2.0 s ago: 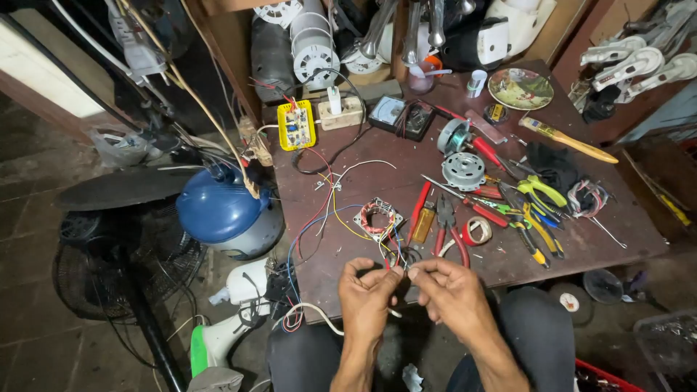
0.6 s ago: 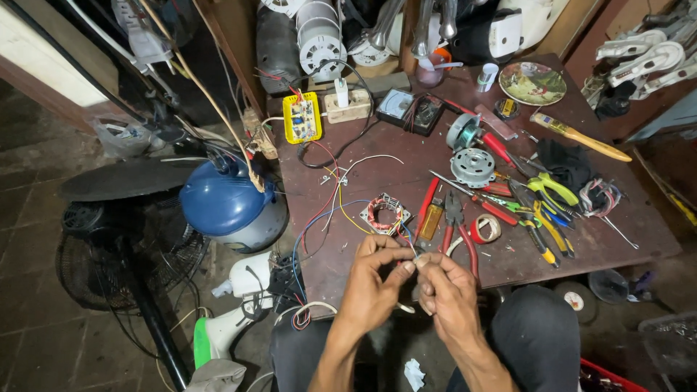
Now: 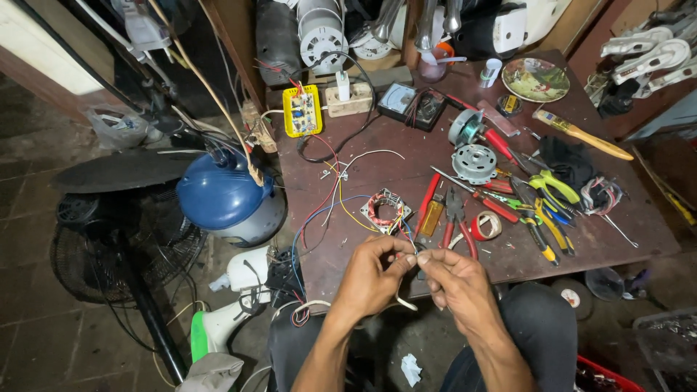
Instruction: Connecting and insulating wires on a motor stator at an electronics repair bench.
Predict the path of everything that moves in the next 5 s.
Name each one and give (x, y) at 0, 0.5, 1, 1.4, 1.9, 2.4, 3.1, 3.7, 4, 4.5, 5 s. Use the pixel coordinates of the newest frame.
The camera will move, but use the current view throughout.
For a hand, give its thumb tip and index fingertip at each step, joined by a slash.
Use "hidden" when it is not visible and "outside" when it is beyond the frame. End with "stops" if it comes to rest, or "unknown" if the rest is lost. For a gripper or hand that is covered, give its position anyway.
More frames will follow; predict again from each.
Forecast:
left hand: (413, 258)/(416, 255) (404, 252)/(409, 250) (414, 257)/(397, 238) (415, 260)/(411, 253) (415, 261)/(412, 248) (412, 256)/(410, 257) (413, 256)/(411, 250) (410, 257)/(411, 254) (411, 254)/(414, 251) (409, 259)/(412, 256) (409, 249)/(411, 246)

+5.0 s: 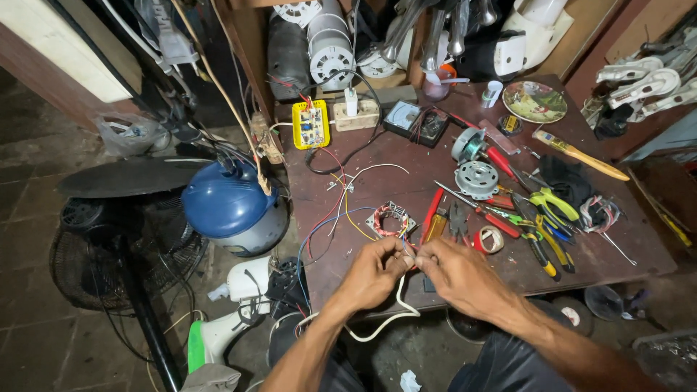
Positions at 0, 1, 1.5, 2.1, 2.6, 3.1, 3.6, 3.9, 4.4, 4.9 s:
left hand: (413, 261)/(414, 258) (410, 261)/(412, 256) (410, 261)/(407, 265) (413, 263)/(413, 257) (407, 263)/(410, 259) (410, 265)/(411, 258) (410, 261)/(412, 258) (406, 269)/(408, 267) (417, 271)/(402, 260) (396, 267)/(398, 264)
right hand: (423, 263)/(424, 262) (414, 263)/(418, 266) (426, 276)/(425, 257) (417, 264)/(429, 268) (433, 269)/(426, 256) (420, 270)/(417, 264) (417, 263)/(422, 271) (449, 261)/(440, 258) (469, 263)/(460, 259) (477, 270)/(467, 259)

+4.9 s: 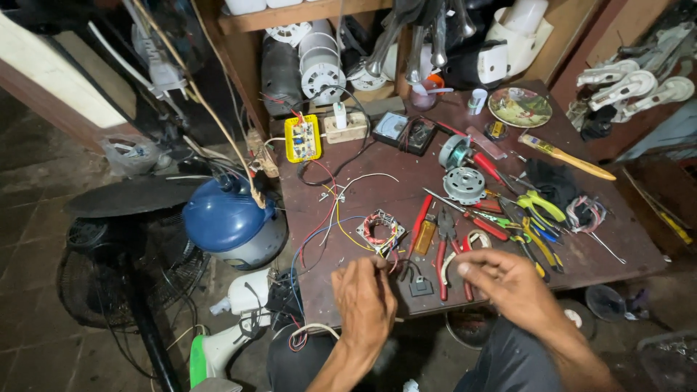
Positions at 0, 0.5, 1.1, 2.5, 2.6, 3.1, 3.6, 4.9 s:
roll of red electrical tape: (476, 242) (476, 242) (491, 259) (461, 331) (463, 332) (464, 329) (477, 356) (493, 324)
left hand: (384, 271)/(385, 268) (394, 265)/(375, 268) (394, 279)/(386, 251) (471, 353)/(466, 343) (475, 352)/(471, 344) (479, 344)/(461, 336) (506, 390)/(473, 349) (528, 336)/(507, 327)
right hand: (463, 273)/(454, 262) (516, 258)/(515, 246) (493, 281)/(492, 277) (482, 338)/(491, 317) (490, 339)/(488, 327) (499, 345)/(507, 349) (517, 362)/(520, 373) (523, 331)/(518, 331)

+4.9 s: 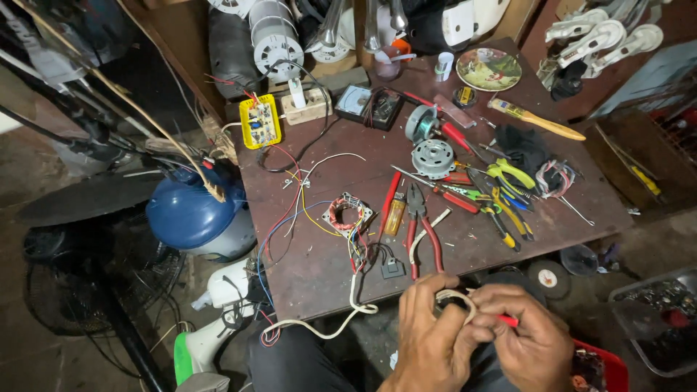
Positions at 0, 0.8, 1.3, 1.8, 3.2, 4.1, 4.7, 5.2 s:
roll of red electrical tape: (455, 307) (520, 243) (548, 215) stops
strip of red tape: (505, 320) (660, 250) (571, 279) (460, 307) (369, 264) (368, 257) (358, 263) (355, 261)
white multi-wire cable: (359, 308) (359, 308) (359, 308) (359, 308) (357, 310) (362, 310) (361, 313) (302, 332)
left hand: (485, 323)/(467, 313) (576, 255)/(580, 226) (551, 272)/(545, 270) (442, 309)/(424, 297) (333, 254)/(337, 253) (351, 259)/(340, 255) (350, 259)/(337, 256) (345, 273)/(348, 263)
right hand: (485, 312)/(480, 312) outside/(669, 247) (584, 350)/(584, 285) (486, 333)/(512, 257) (366, 267)/(377, 248) (359, 260)/(378, 242) (360, 265)/(359, 259) (360, 261)/(358, 256)

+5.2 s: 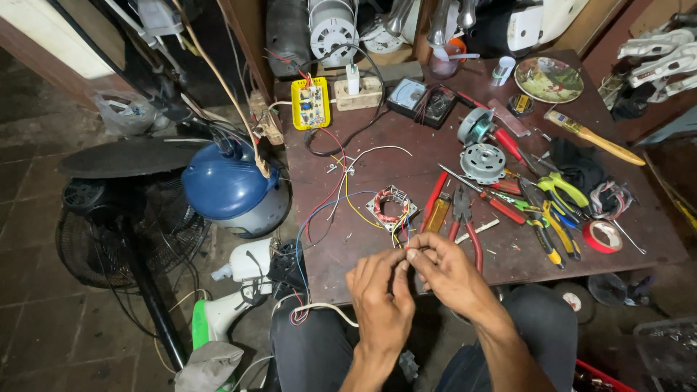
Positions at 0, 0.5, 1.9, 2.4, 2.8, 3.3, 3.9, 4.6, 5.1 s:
strip of red tape: (408, 254) (414, 255) (397, 242) (408, 249) (399, 246) (413, 253) (415, 246) (408, 255) (403, 262)
white multi-wire cable: (343, 316) (400, 302) (346, 318) (402, 301) (400, 302) (400, 303) (407, 305) (408, 303) (401, 303)
left hand: (402, 264)/(406, 254) (410, 250)/(393, 241) (407, 273)/(395, 248) (398, 249)/(387, 230) (399, 251)/(387, 237) (375, 253)/(385, 236) (408, 248)/(409, 249) (405, 244)/(403, 246) (398, 246)/(387, 234)

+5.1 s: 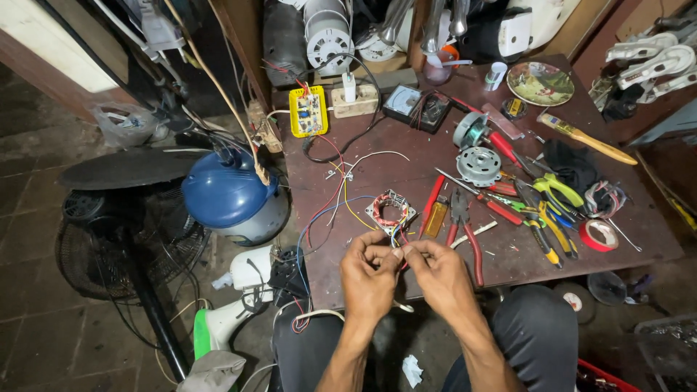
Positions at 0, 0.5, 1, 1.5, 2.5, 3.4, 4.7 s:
strip of red tape: (403, 265) (404, 251) (399, 264) (405, 254) (412, 257) hidden (411, 251)
left hand: (398, 249)/(387, 237) (395, 247)/(396, 243) (390, 250)/(393, 243) (401, 257)/(392, 243) (392, 249)/(395, 244) (412, 250)/(410, 248) (394, 251)/(390, 237)
right hand: (407, 251)/(404, 254) (411, 247)/(419, 237) (409, 258)/(407, 258) (408, 258)/(409, 256) (416, 263)/(413, 256) (417, 253)/(414, 254) (419, 256)/(417, 251)

